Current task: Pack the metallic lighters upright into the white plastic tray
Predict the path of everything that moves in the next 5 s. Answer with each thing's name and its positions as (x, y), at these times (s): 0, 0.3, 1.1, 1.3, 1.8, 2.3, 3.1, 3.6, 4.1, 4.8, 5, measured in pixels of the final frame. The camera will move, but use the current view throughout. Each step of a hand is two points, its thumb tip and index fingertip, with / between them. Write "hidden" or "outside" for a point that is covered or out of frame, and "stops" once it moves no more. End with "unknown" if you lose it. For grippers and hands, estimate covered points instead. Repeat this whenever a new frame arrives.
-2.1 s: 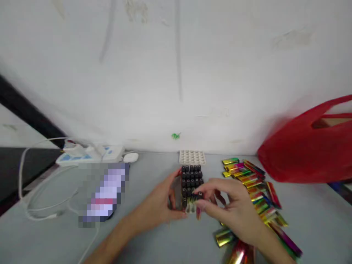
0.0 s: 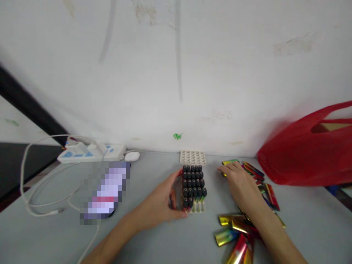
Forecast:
gold and red metallic lighter: (225, 172) (214, 180) (214, 182) (214, 180) (214, 178) (220, 177) (220, 179) (216, 183) stops
right hand: (230, 175)/(218, 174) (214, 181)/(205, 182) (213, 184)/(213, 183) (213, 180)/(210, 180) (210, 170)/(212, 178) (219, 163)/(210, 176) (214, 166)/(221, 190) (210, 174)/(217, 192) stops

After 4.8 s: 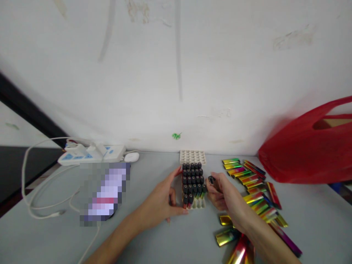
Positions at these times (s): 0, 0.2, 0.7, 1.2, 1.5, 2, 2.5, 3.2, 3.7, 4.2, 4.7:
gold and red metallic lighter: (213, 183) (213, 183) (213, 184) (220, 182) (214, 181) (198, 200) (195, 201) stops
green and gold metallic lighter: (231, 161) (231, 161) (231, 161) (231, 161) (231, 161) (231, 161) (231, 161) (231, 161) (231, 161) (230, 162) (215, 164)
green and gold metallic lighter: (234, 166) (234, 166) (234, 166) (234, 166) (234, 166) (234, 166) (234, 166) (234, 166) (234, 166) (226, 167) (220, 168)
right hand: (208, 175)/(215, 192) (208, 175)/(215, 192) (208, 179)/(215, 195) (215, 165)/(215, 189) (213, 174)/(206, 180) (194, 203)/(192, 196) (194, 203)/(191, 198) (195, 204)/(192, 197) (198, 201)/(192, 199) (220, 171)/(224, 160) (208, 179)/(206, 172)

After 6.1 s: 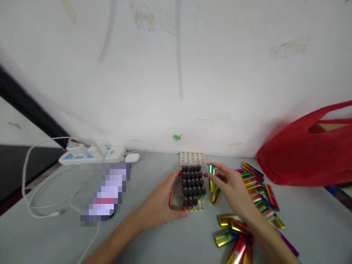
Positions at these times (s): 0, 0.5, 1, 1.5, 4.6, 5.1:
green and gold metallic lighter: (212, 177) (215, 184) (216, 186) (216, 184) (205, 205) (201, 202)
right hand: (206, 173)/(205, 164) (211, 167)/(202, 178) (210, 171)/(210, 189) (209, 171)/(217, 192) (201, 206)/(199, 204) (199, 206)/(198, 202)

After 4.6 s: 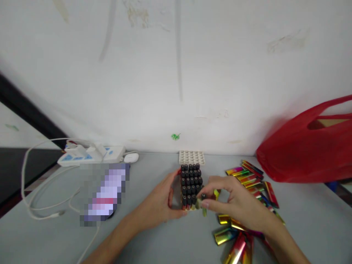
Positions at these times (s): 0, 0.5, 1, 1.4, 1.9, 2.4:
gold metallic lighter: (227, 219) (227, 219) (227, 219) (227, 219) (227, 217) (219, 212)
right hand: (200, 205)/(198, 202) (198, 205)/(197, 201) (199, 204)/(198, 200) (204, 194)/(206, 191) (225, 222)/(218, 216) (215, 218)/(215, 213)

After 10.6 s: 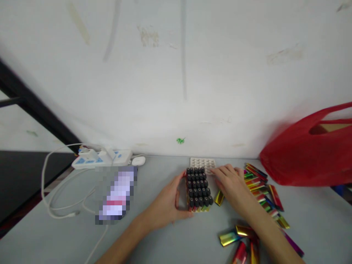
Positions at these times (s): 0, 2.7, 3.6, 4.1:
white plastic tray holding lighters: hidden (194, 173) (200, 165) (200, 157)
empty white plastic tray: (203, 165) (214, 166) (233, 158) (238, 155)
right hand: (219, 179)/(209, 173) (224, 167)/(221, 170) (253, 159)/(242, 158) (257, 157)/(245, 158)

